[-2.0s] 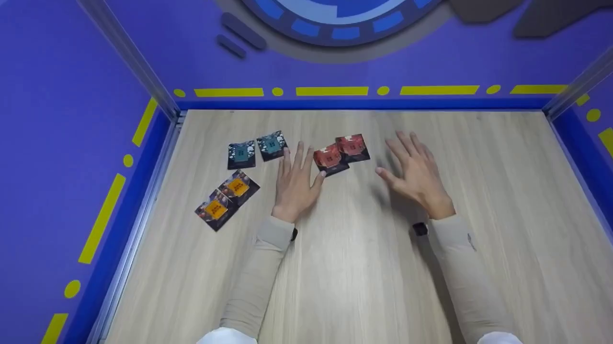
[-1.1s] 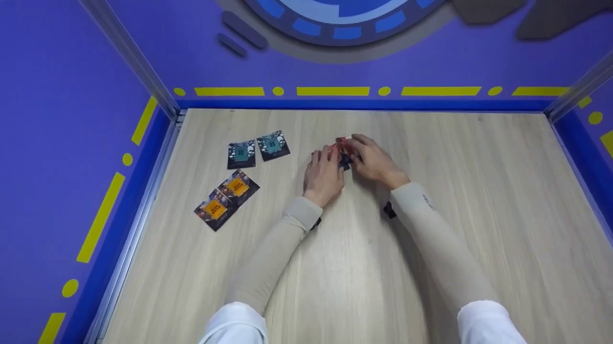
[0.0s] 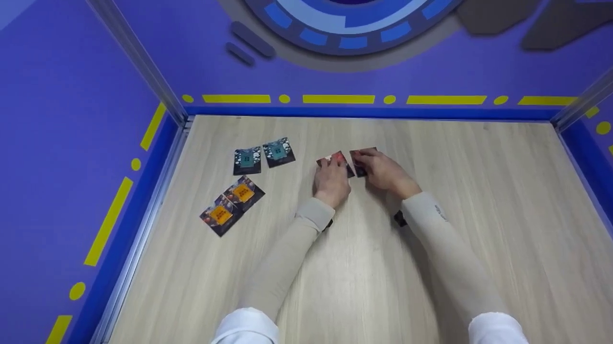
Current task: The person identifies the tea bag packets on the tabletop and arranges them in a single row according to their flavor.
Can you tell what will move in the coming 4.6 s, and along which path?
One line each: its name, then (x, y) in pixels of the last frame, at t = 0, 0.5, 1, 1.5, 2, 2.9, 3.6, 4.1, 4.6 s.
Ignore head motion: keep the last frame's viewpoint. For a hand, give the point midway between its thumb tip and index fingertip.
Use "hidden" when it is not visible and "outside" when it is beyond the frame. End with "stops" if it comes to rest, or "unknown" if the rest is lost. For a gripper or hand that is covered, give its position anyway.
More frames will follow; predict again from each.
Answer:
red tea bag packet: (366, 161) (377, 170) (399, 178) (422, 187) (446, 203) (470, 216) stops
red tea bag packet: (335, 167) (335, 167) (335, 167) (335, 166) (336, 167) (337, 169) (356, 178) (373, 185) (391, 192)
left hand: (347, 174) (346, 175) (346, 175) (346, 174) (346, 174) (347, 175) (366, 186) (383, 192) (401, 199)
right hand: (362, 164) (374, 172) (397, 180) (420, 189) (444, 207) (466, 220) stops

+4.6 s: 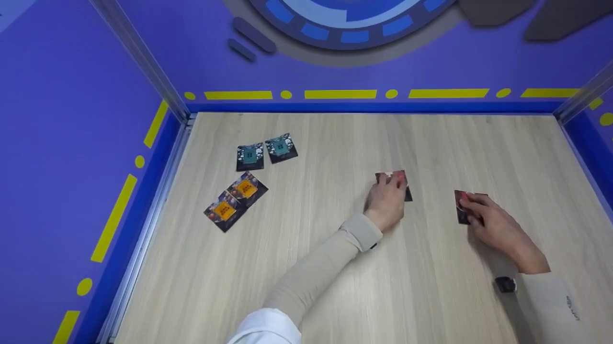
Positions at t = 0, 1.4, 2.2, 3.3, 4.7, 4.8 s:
red tea bag packet: (394, 186) (439, 208) stops
left hand: (404, 193) (451, 217) (418, 205) (296, 182) (238, 207) (237, 208)

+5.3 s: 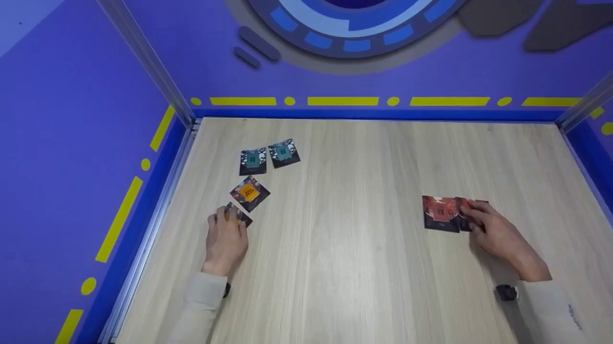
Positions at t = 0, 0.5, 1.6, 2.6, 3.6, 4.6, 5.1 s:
orange tea bag packet: (231, 223) (243, 227) (276, 222) (332, 204) (380, 206) (404, 210) (406, 210)
left hand: (243, 218) (256, 226) (292, 222) (346, 207) (395, 211) (419, 215) (421, 215)

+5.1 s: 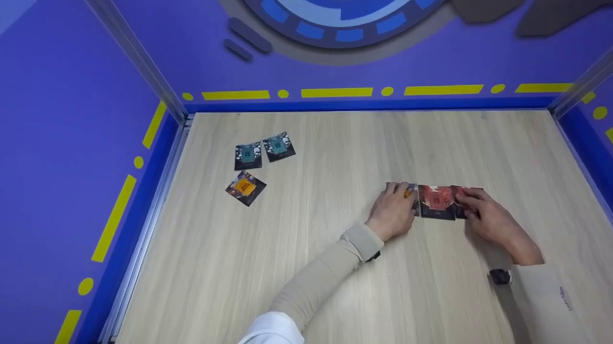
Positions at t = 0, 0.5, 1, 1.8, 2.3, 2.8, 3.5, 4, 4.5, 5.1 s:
orange tea bag packet: (245, 188) (245, 188) (245, 188) (245, 188) (246, 186) (246, 187) (258, 190) (278, 188) (298, 187) (327, 189)
left hand: (418, 204) (418, 204) (391, 194) (294, 176) (260, 182) (257, 185) (270, 187) (290, 187) (310, 188) (339, 191)

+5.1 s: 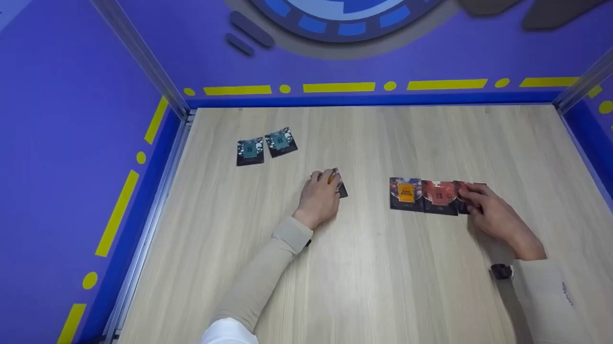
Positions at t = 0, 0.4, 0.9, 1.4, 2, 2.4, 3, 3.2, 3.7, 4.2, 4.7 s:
orange tea bag packet: (329, 184) (345, 187) (360, 189) (371, 191) stops
left hand: (342, 186) (357, 189) (373, 192) (384, 194) (386, 194) (387, 193) (351, 163) (337, 154) (308, 140) (295, 140) (295, 141)

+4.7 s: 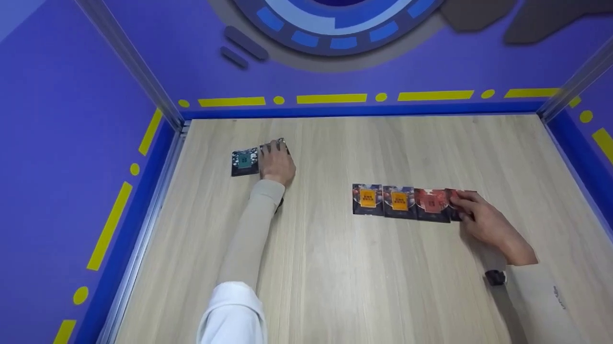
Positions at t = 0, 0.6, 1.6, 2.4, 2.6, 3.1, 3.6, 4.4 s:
teal tea bag packet: (275, 153) (279, 156) (297, 168) (314, 179) (316, 181) (323, 185) (328, 190) (334, 195)
left hand: (290, 152) (294, 157) (312, 169) (329, 181) (332, 183) (338, 188) (344, 192) (350, 199)

